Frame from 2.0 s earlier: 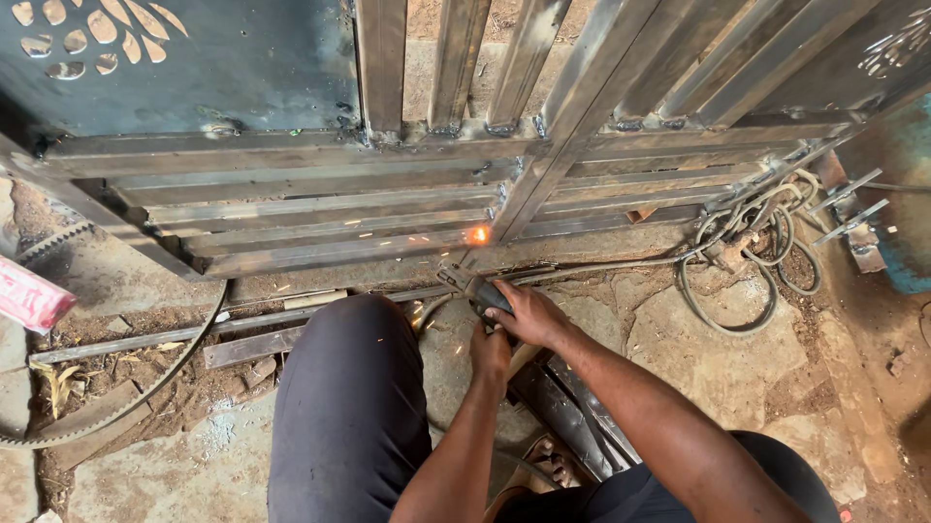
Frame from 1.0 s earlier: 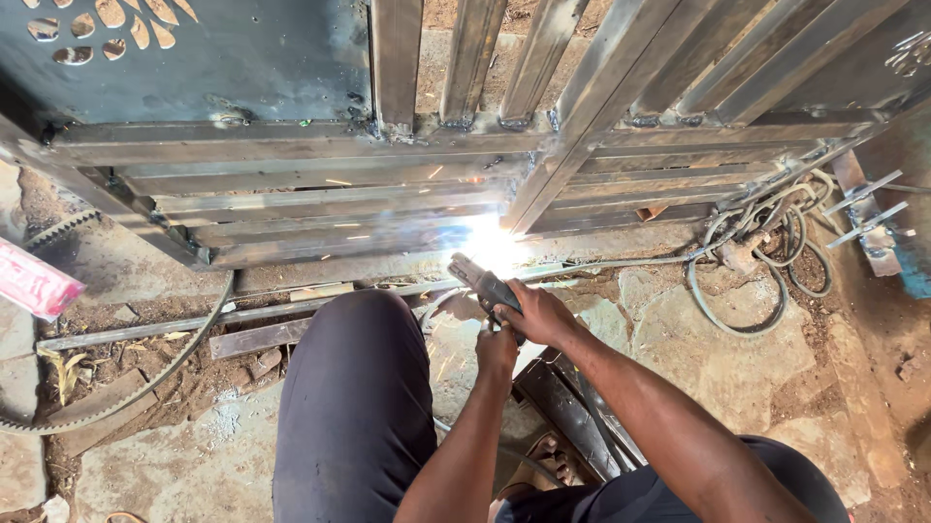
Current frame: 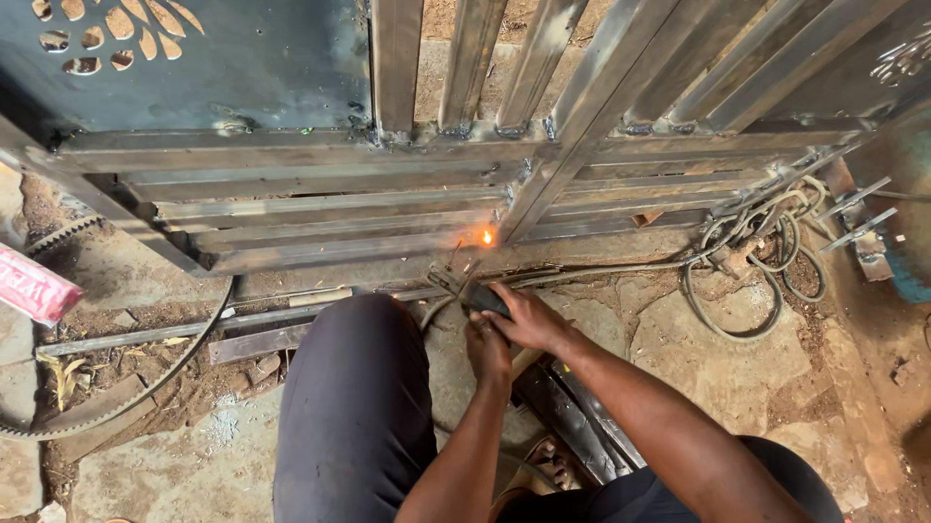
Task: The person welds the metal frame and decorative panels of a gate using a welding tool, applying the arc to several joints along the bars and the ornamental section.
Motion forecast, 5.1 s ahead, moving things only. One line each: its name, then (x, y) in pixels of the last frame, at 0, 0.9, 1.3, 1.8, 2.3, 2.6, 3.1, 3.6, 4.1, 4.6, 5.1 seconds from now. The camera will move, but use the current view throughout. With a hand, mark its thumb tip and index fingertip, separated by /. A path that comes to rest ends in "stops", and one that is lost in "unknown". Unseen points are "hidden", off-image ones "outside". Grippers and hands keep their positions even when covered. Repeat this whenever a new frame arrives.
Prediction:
welding electrode holder with rod and cable: (474, 293) (400, 274) (371, 160) (218, 219) (235, 284) (230, 280) (213, 278) (198, 272) (195, 264) stops
left hand: (480, 311)/(496, 319) (451, 320)/(419, 310) (321, 288)/(239, 232) (217, 323)/(116, 288) (201, 330)/(179, 315) (201, 324)/(185, 306) (198, 311)/(173, 306) (191, 303)/(162, 293) (186, 304)/(166, 309) (176, 304)/(138, 280) (175, 304)/(133, 275)
right hand: (489, 316)/(492, 286) (456, 319)/(427, 259) (389, 259)/(360, 160) (247, 308)/(203, 261) (230, 317)/(216, 310) (230, 315)/(215, 307) (205, 314)/(196, 286) (208, 304)/(195, 277) (192, 293)/(184, 273) (201, 293)/(191, 265) (200, 293)/(195, 264)

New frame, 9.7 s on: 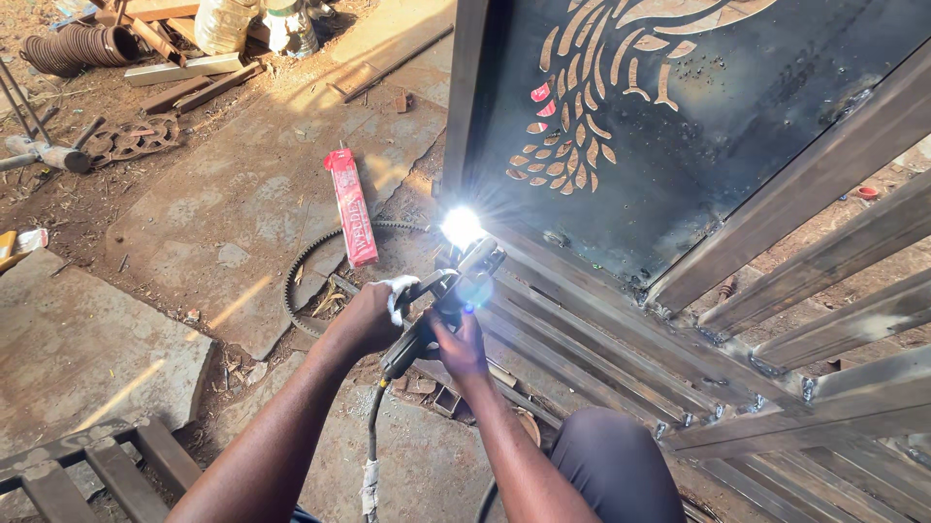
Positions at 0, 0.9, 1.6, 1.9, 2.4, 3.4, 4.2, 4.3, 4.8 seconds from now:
left hand: (402, 308)/(415, 293) (413, 326)/(417, 301) (422, 327)/(415, 306) (425, 328)/(420, 302) (420, 331)/(415, 304) (423, 328)/(414, 313) (426, 326)/(414, 305) stops

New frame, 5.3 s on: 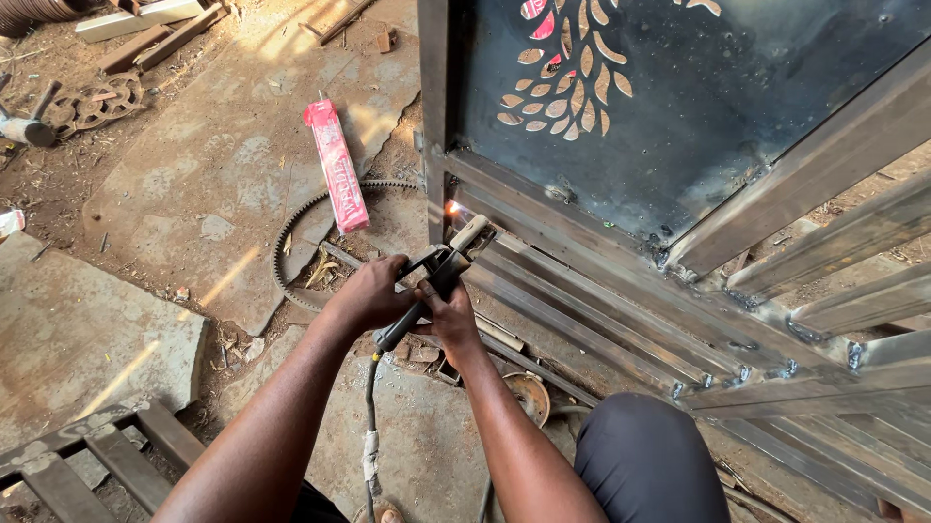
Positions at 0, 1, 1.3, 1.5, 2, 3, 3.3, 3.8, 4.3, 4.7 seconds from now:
welding electrode holder with rod and cable: (442, 273) (446, 270) (447, 269) (445, 271) (441, 271) (402, 271) (422, 302) (433, 294) stops
left hand: (419, 294)/(405, 264) (421, 295)/(412, 268) (421, 296)/(408, 267) (423, 294)/(405, 255) (421, 293)/(405, 277) (372, 290)/(371, 273) (389, 302)/(400, 287) (402, 298)/(403, 288) (392, 302)/(400, 292) (398, 289)/(413, 276)
right hand: (422, 282)/(428, 277) (424, 279)/(431, 268) (424, 280)/(430, 276) (423, 281)/(432, 275) (423, 284)/(424, 283) (375, 286)/(378, 271) (403, 308)/(409, 301) (417, 298)/(417, 301) (416, 298)/(422, 294) (419, 300)/(429, 292)

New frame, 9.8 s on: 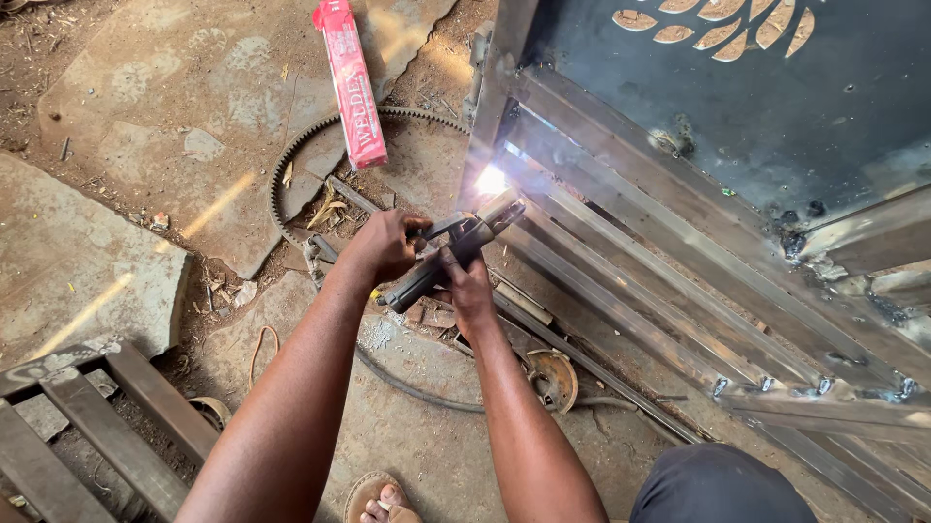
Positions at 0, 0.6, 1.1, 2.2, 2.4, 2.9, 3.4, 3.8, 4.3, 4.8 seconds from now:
welding electrode holder with rod and cable: (461, 244) (460, 248) (456, 251) (457, 253) (456, 253) (453, 251) (451, 251) (451, 251) (452, 250) (446, 267)
left hand: (414, 246)/(426, 230) (415, 250)/(431, 233) (420, 255)/(432, 236) (420, 255)/(433, 236) (418, 255)/(431, 234) (416, 256)/(429, 235) (413, 255)/(428, 235) (414, 256)/(427, 235) (415, 255)/(428, 237) (415, 266)/(425, 248)
right hand: (440, 251)/(446, 245) (441, 257)/(447, 245) (439, 263)/(454, 244) (438, 265)/(448, 246) (436, 266)/(443, 247) (434, 263)/(441, 247) (433, 264)/(442, 246) (433, 264)/(441, 246) (434, 264)/(445, 246) (431, 275)/(438, 265)

